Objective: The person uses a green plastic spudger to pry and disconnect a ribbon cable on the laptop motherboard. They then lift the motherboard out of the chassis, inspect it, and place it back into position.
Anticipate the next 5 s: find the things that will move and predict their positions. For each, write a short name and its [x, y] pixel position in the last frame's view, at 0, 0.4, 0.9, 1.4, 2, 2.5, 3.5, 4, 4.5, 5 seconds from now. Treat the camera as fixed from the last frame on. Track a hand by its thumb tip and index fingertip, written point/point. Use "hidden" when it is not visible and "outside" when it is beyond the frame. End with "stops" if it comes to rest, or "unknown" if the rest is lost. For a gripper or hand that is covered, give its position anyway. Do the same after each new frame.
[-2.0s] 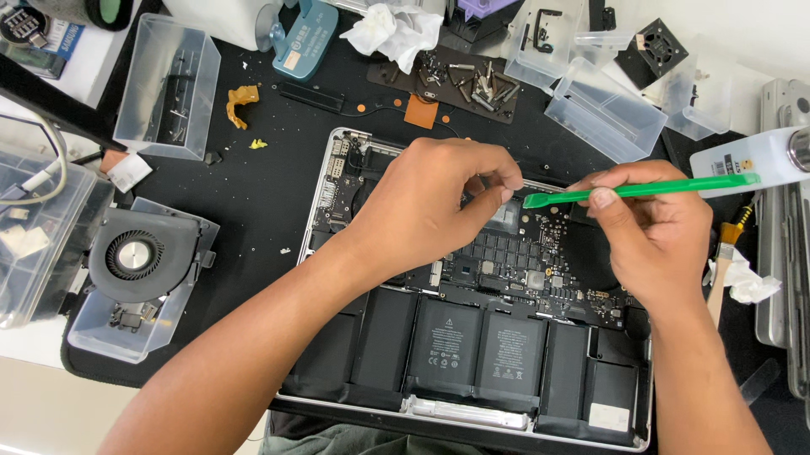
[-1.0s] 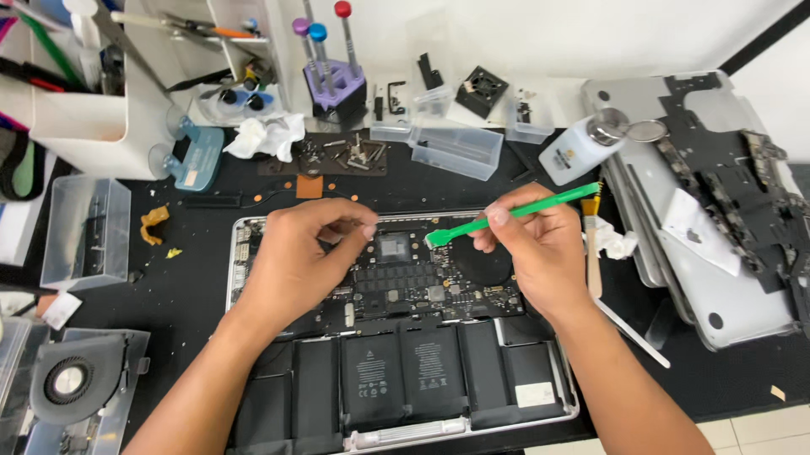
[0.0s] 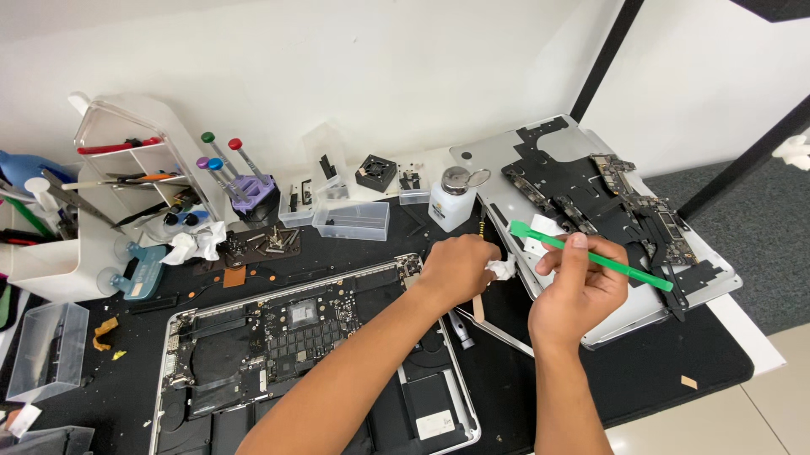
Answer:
green plastic spudger: [591, 257] [602, 255] [429, 266] [285, 262] [289, 264] [236, 303] [362, 226] [448, 287] [439, 320] [439, 320]
crumpled white tissue: [502, 267] [482, 228] [363, 269] [288, 267] [177, 263] [249, 306] [155, 276] [234, 254] [219, 245] [212, 260]
left hand: [491, 275]/[495, 259] [482, 232]/[479, 230] [346, 265]/[358, 251] [273, 277]/[281, 251] [154, 268]/[171, 251] [231, 315]/[250, 296] [135, 281]/[140, 266] [221, 259]/[228, 248] [201, 255]/[214, 244] [137, 269]/[135, 257]
right hand: [580, 233]/[579, 246] [595, 235]/[591, 243] [438, 247]/[438, 253] [318, 247]/[324, 248] [362, 242]/[369, 247] [311, 295]/[318, 292] [417, 198]/[428, 203] [468, 295]/[471, 265] [535, 329]/[493, 290] [279, 285]/[282, 275]

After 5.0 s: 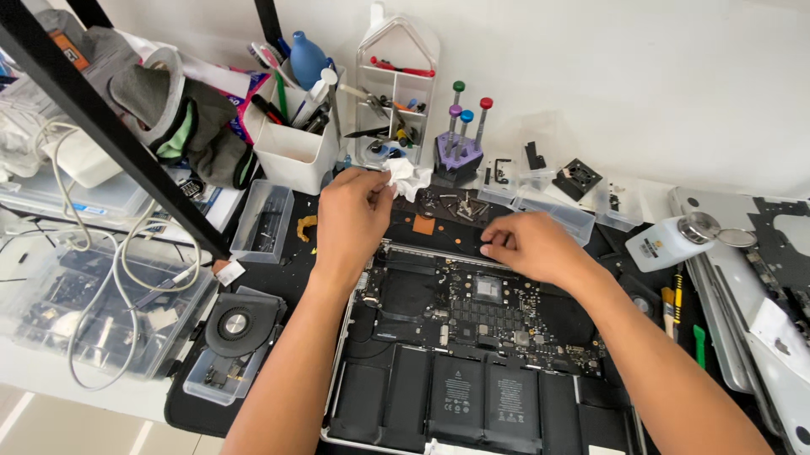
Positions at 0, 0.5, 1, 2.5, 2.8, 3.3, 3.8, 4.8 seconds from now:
crumpled white tissue: [417, 200] [406, 213] [396, 226] stops
left hand: [387, 186]/[387, 174] [390, 198]/[384, 204] [442, 220]/[437, 208] [470, 269]/[468, 258] [454, 260]/[453, 252] [498, 303]/[492, 291] [570, 365]/[589, 327] [592, 380]/[602, 354]
right hand: [489, 253]/[487, 245] [532, 250]/[528, 244] [601, 307]/[602, 291] [578, 350]/[592, 355] [575, 346]/[590, 355] [591, 382]/[586, 355] [603, 382]/[608, 353] [645, 399]/[651, 376]

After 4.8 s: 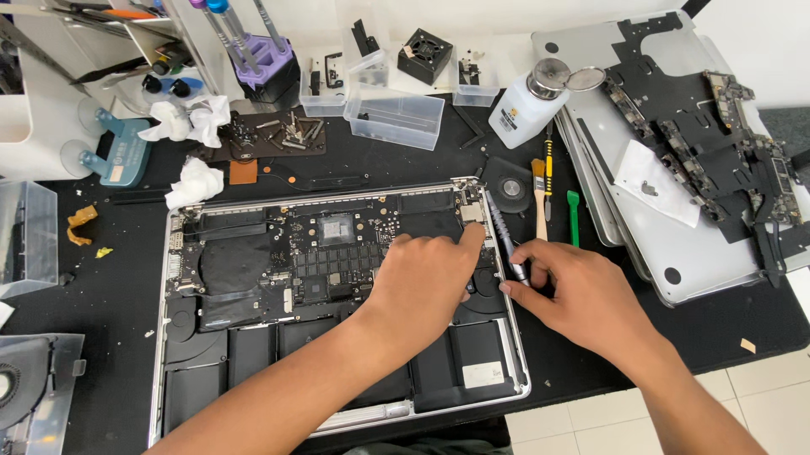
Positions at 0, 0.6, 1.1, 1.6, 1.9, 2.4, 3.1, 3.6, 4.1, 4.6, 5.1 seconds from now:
left hand: [454, 291]/[459, 260] [464, 297]/[469, 239] [456, 292]/[459, 259] [413, 292]/[452, 279] [414, 291]/[452, 272] [441, 277]/[453, 272] [446, 275]/[457, 266] [435, 284]/[451, 284] [206, 211]/[216, 202] [130, 220]/[141, 217] [152, 256]/[139, 253]
right hand: [511, 290]/[516, 263] [510, 287]/[511, 255] [509, 286]/[509, 253] [504, 285]/[506, 252] [494, 199]/[488, 176] [489, 177]/[478, 175] [489, 188]/[469, 180] [488, 188]/[472, 190] [466, 216]/[444, 174] [429, 259]/[398, 199] [450, 254]/[423, 193]

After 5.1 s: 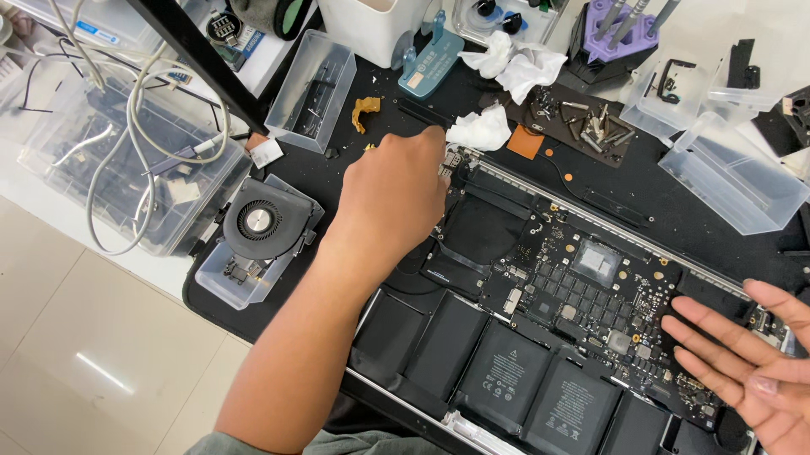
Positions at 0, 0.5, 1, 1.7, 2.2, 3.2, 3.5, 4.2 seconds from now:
left hand: [428, 180]/[421, 170] [433, 221]/[443, 206] [430, 223]/[430, 228] [481, 233]/[475, 244] [467, 261]/[461, 262] [473, 261]/[486, 270] [487, 263]/[492, 266] [527, 254]/[523, 227]
right hand: [756, 384]/[752, 289] [760, 377]/[765, 296] [761, 400]/[739, 305] [781, 402]/[754, 305] [779, 408]/[747, 308] [795, 388]/[754, 299] [798, 372]/[752, 290] [800, 362]/[754, 291]

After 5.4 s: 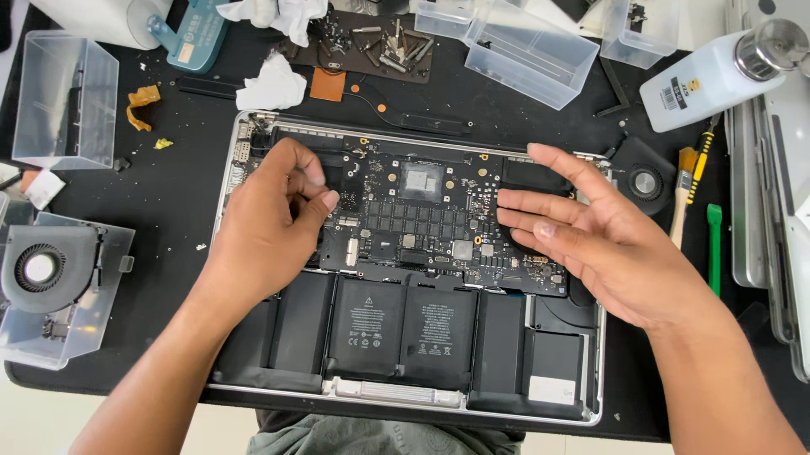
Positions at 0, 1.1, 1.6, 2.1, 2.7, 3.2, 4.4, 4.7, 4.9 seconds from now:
black laptop motherboard: [424, 217] [424, 215] [423, 214] [419, 210] [420, 205] [418, 209] [419, 221] [417, 206] [417, 200]
left hand: [323, 201]/[314, 190] [326, 190]/[303, 173] [322, 188]/[292, 177] [317, 189]/[293, 175] [315, 175]/[284, 164] [315, 178]/[285, 171] [280, 198]/[285, 185] [254, 186]/[263, 169] [253, 185]/[260, 162]
right hand: [540, 231]/[530, 151] [625, 228]/[603, 199] [623, 235]/[607, 195] [615, 249]/[609, 189] [633, 251]/[623, 195] [525, 305]/[519, 223] [533, 317]/[525, 270] [524, 306]/[522, 268] [520, 297]/[521, 266]

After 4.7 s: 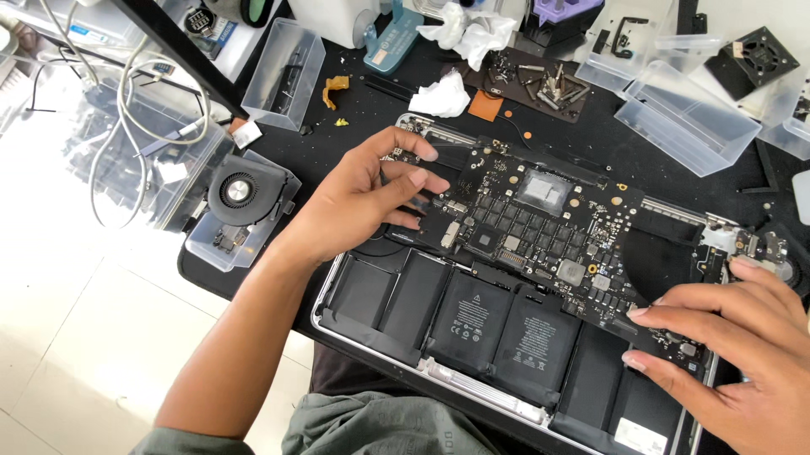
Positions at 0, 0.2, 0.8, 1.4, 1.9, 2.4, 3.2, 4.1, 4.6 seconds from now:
black laptop motherboard: [542, 230] [543, 224] [563, 237] [571, 203] [583, 192] [587, 196] [558, 207] stops
left hand: [423, 174]/[431, 163] [423, 174]/[431, 157] [532, 303]/[556, 241] [595, 297]/[644, 256] [601, 280]/[659, 240] [598, 281]/[652, 243] [589, 279]/[642, 249] stops
right hand: [628, 350]/[639, 313] [625, 341]/[636, 311] [612, 340]/[617, 320] [647, 306]/[667, 278] [769, 322]/[740, 296] [728, 297]/[728, 286] [722, 296]/[714, 289] [720, 314]/[696, 297] [719, 319]/[716, 338]

